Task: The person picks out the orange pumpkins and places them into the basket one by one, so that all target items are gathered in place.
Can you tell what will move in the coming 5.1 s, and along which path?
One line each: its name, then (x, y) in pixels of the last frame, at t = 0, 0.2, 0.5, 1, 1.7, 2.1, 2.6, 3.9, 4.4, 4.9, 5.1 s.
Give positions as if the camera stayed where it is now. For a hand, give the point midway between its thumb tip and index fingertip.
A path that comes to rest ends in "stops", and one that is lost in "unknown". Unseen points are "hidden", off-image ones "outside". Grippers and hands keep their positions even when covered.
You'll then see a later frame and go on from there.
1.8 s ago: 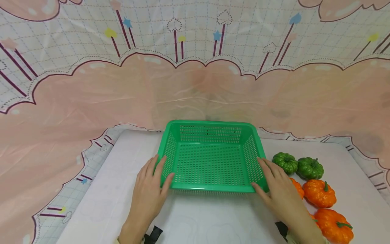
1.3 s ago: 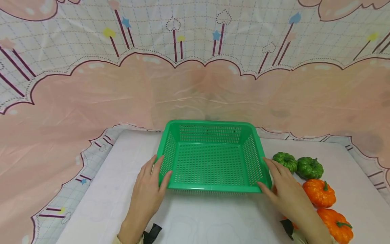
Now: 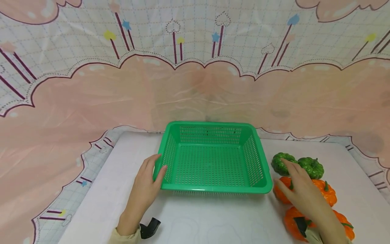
small orange pumpkin: (284, 190) (284, 190) (284, 190) (284, 190) (284, 190) (284, 190) (286, 190) (296, 186) (299, 181) (296, 175) (294, 173)
right hand: (272, 169) (273, 168) (275, 170) (278, 174) (279, 178) (279, 182) (278, 183) (282, 180) (283, 176) (281, 168) (279, 165)

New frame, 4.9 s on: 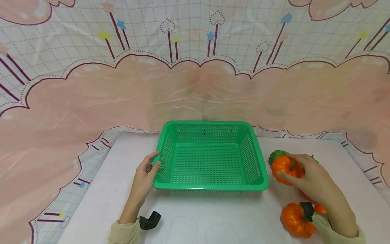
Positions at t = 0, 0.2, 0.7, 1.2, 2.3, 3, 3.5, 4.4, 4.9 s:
small orange pumpkin: (287, 170) (285, 168) (276, 162) (267, 157) (245, 152) (233, 148) (225, 146) (212, 143) (207, 144)
right hand: (277, 165) (275, 163) (267, 157) (257, 152) (236, 149) (223, 144) (215, 143) (203, 140) (198, 141)

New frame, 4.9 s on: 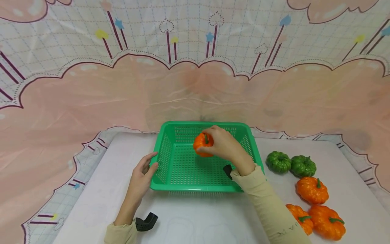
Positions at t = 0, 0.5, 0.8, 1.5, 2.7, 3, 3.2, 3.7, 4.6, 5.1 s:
small orange pumpkin: (205, 145) (200, 145) (199, 146) (197, 146) (197, 149) stops
right hand: (196, 142) (191, 143) (189, 143) (186, 144) (188, 147) (188, 146) (188, 146) (188, 145) (189, 141) (192, 141)

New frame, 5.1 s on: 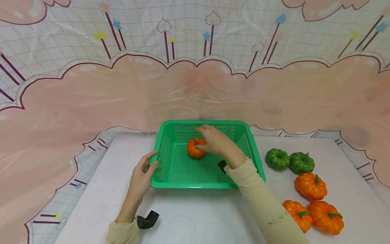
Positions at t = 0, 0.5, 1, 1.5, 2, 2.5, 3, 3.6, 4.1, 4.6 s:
right hand: (191, 139) (194, 142) (198, 147) (201, 151) (206, 155) (212, 160) (220, 164) (227, 171) (234, 176) (242, 179)

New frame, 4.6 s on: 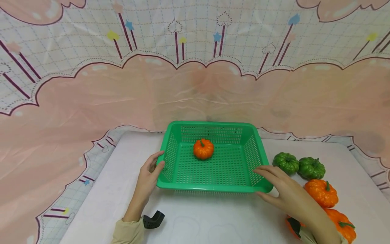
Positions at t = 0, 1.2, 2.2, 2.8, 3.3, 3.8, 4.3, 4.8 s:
orange pumpkin: (292, 227) (292, 227) (292, 227) (292, 227) (292, 227) (302, 225) (301, 223) (299, 216)
right hand: (250, 182) (265, 188) (278, 204) (283, 212) (282, 216) (281, 220) (281, 218) (279, 212)

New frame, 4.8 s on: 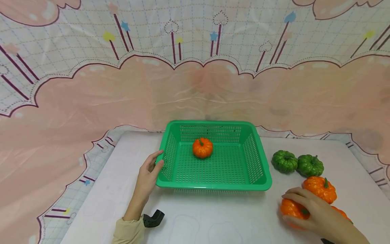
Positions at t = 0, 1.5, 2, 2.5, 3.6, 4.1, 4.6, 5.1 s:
orange pumpkin: (296, 213) (287, 192) (283, 187) (278, 182) (265, 173) (257, 170) (250, 167) (244, 163)
right hand: (277, 210) (269, 190) (266, 186) (260, 183) (248, 173) (242, 168) (235, 167) (229, 162)

